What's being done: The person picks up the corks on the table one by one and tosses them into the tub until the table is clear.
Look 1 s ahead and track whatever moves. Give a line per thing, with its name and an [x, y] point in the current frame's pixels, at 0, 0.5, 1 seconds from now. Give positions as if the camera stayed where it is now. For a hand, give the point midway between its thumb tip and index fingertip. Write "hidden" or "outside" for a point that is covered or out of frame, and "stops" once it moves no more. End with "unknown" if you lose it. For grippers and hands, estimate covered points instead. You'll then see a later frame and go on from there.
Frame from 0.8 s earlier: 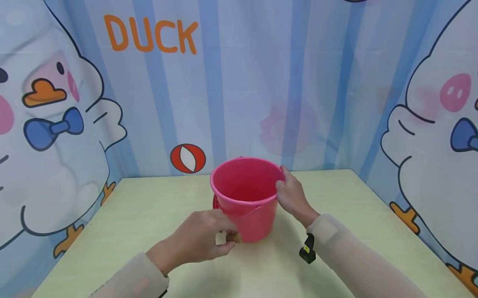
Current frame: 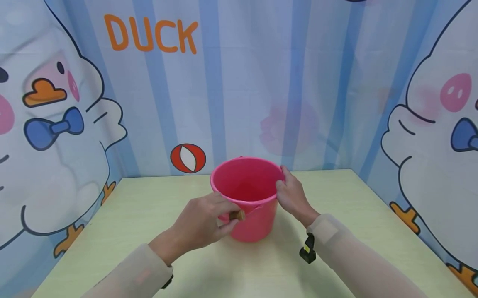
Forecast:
small brown cork: [237, 215] [238, 202] [241, 193]
left hand: [241, 215] [240, 203] [242, 195]

